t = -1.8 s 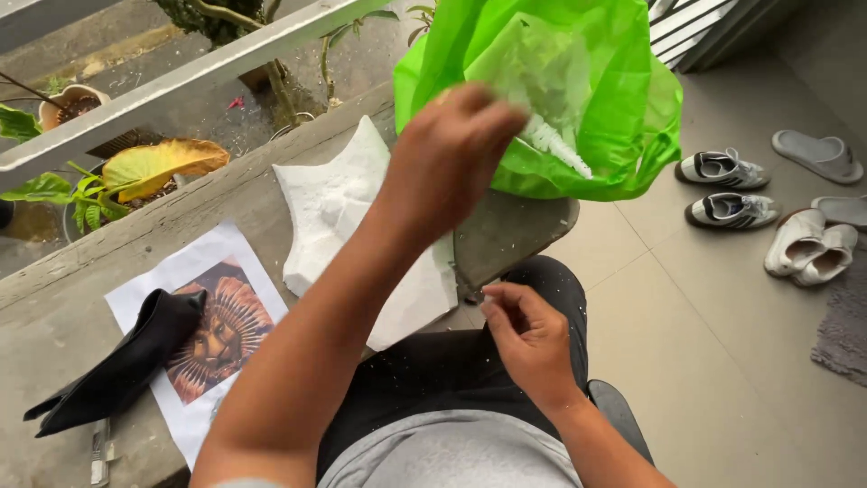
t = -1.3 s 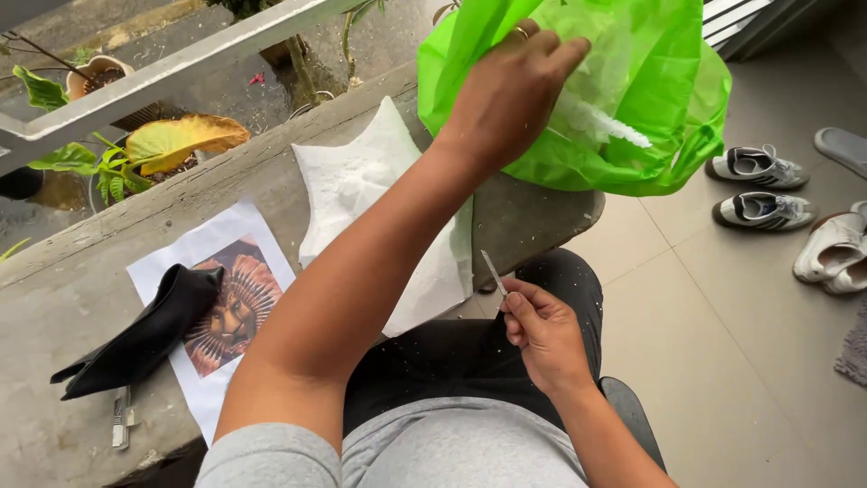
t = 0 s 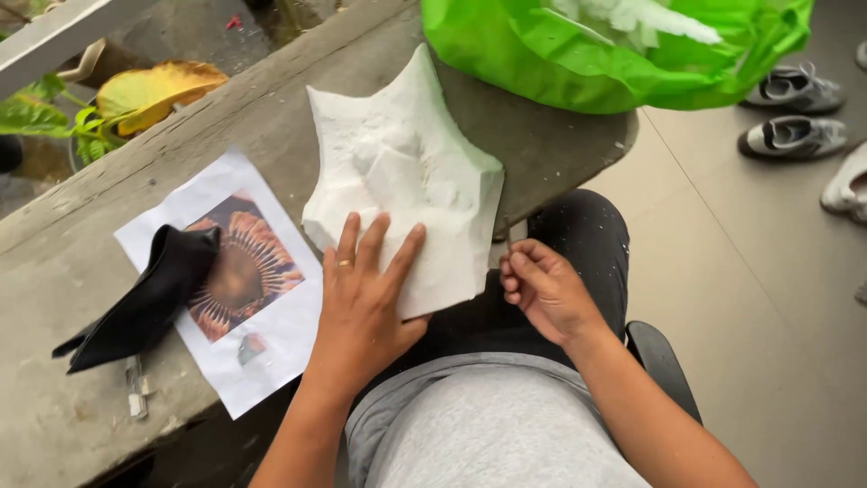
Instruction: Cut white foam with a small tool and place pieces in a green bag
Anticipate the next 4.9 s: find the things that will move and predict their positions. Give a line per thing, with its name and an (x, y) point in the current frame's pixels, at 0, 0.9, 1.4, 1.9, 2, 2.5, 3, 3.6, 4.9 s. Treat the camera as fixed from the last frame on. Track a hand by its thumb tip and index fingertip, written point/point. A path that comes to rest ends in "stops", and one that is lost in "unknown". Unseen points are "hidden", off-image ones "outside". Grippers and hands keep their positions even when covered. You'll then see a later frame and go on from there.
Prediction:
small thin cutter blade: (509, 240) (489, 236) (491, 250) (486, 250) (486, 250) (484, 253) (481, 257) (479, 257) (478, 264)
left hand: (416, 318)/(422, 225) (476, 308)/(453, 223) (479, 304)/(452, 221) (477, 307)/(450, 222) (476, 307)/(449, 222) stops
right hand: (515, 252)/(513, 249) (499, 256)/(501, 253) (501, 265)/(503, 265) (497, 266)/(498, 264) (498, 266)/(497, 264) (495, 268)/(496, 267) (495, 267)/(493, 266) (493, 267)/(493, 268) (490, 271)/(493, 278)

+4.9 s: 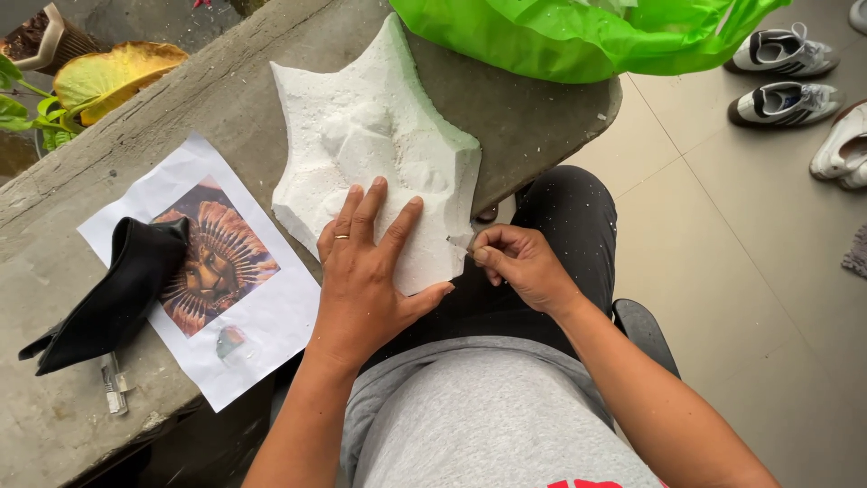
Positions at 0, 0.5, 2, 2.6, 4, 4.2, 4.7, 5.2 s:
white carved foam mask: (375, 157) (376, 157) (378, 180) stops
small thin cutter blade: (459, 244) (457, 245) (438, 260) (436, 262) hidden (483, 190) (476, 158) (478, 137)
small white foam sliver: (462, 240) (462, 240) (461, 243) (454, 256) hidden hidden hidden hidden
left hand: (452, 288)/(418, 203) (450, 290)/(418, 203) (463, 251)/(425, 198) (459, 260)/(450, 261) outside (329, 119)/(315, 82) (300, 279)/(279, 250) (287, 277)/(267, 239)
right hand: (471, 251)/(476, 258) (472, 253)/(470, 255) (471, 256)/(478, 264) (470, 266)/(463, 267) (519, 209)/(505, 196) (501, 216)/(496, 212) (489, 179)/(482, 177) (488, 154)/(487, 153)

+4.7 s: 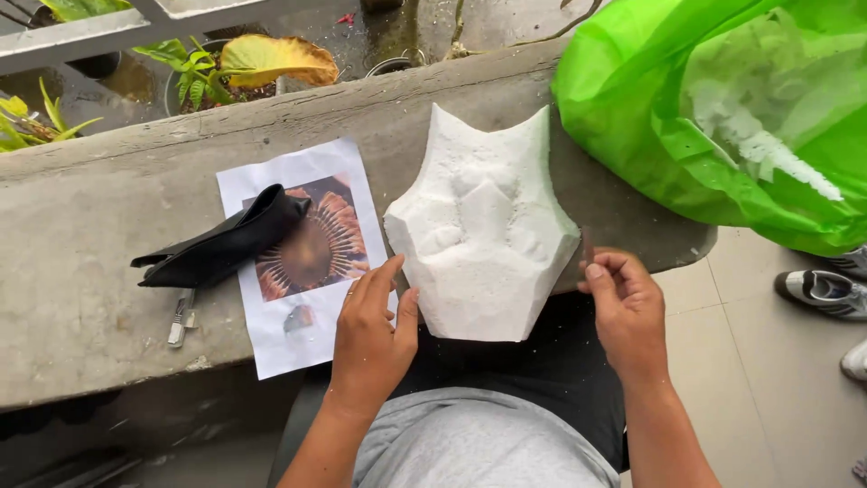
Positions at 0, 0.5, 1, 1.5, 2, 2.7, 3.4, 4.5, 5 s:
white carved foam mask: (484, 228) (484, 228) (484, 228) (484, 228) (484, 228) (445, 218) (443, 263) (452, 178) (453, 179)
small thin cutter blade: (587, 245) (598, 230) (580, 227) (599, 218) (594, 224) (569, 222) (540, 200) (563, 194) (542, 245)
left hand: (411, 291)/(402, 259) (397, 284)/(392, 246) (412, 291)/(392, 249) (382, 255)/(370, 213) (392, 215)/(393, 189) (380, 215)/(369, 202) (413, 203)/(418, 192) (400, 258)/(362, 236) (445, 244)/(431, 234)
right hand: (592, 267)/(586, 263) (601, 246)/(600, 245) (589, 242)/(587, 241) (606, 235)/(605, 235) (597, 242)/(592, 239) (574, 235)/(572, 232) (562, 215)/(560, 209) (543, 218)/(544, 217) (540, 264)/(539, 260)

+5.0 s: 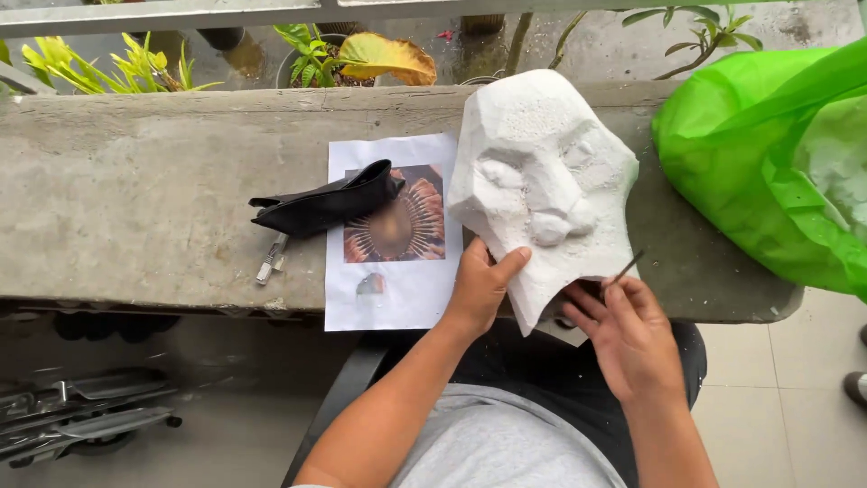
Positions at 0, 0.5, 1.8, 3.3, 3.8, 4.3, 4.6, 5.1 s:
white carved foam mask: (542, 192) (540, 188) (554, 190) (552, 211) (567, 244) (587, 248) (588, 259) (590, 257)
small thin cutter blade: (626, 268) (632, 322) (667, 253) (624, 250) (624, 286) (629, 313) (651, 323) (632, 319)
left hand: (532, 247)/(517, 237) (506, 236)/(503, 214) (512, 249)/(506, 227) (517, 268)/(516, 243) (528, 290)/(528, 264) (537, 295)/(505, 225) (538, 304)/(503, 233) (584, 284)/(596, 246)
right hand: (620, 286)/(620, 282) (656, 324)/(647, 322) (659, 258)/(665, 259) (639, 269)/(637, 261) (634, 305)/(633, 304) (632, 331)/(630, 330) (653, 339)/(651, 336) (637, 338)/(636, 332)

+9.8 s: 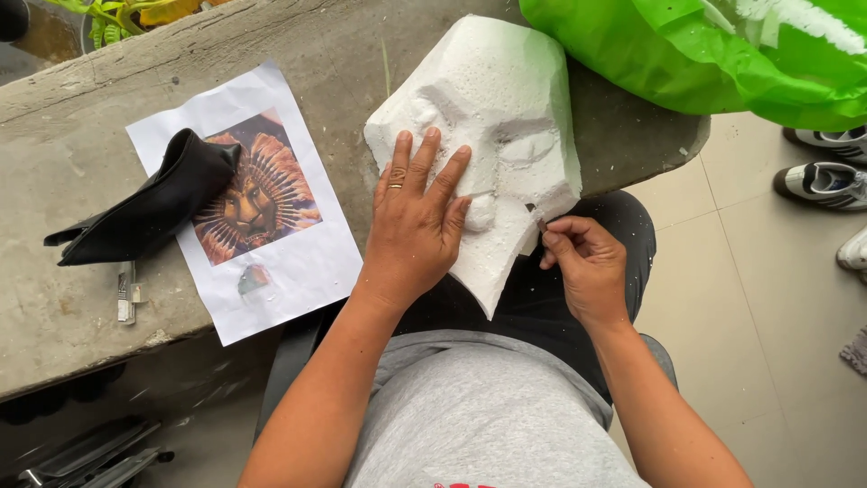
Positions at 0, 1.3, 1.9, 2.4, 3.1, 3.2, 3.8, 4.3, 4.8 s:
small thin cutter blade: (536, 217) (519, 241) (509, 261) (497, 270) (488, 283) (488, 283) (502, 286) (526, 290) (553, 250)
right hand: (548, 232)/(549, 228) (533, 250)/(534, 244) (525, 270)/(525, 263) (516, 280)/(516, 273) (511, 287)/(510, 282) (511, 287)/(510, 281) (508, 289)/(497, 275) (551, 297)/(537, 278) (572, 265)/(566, 247)

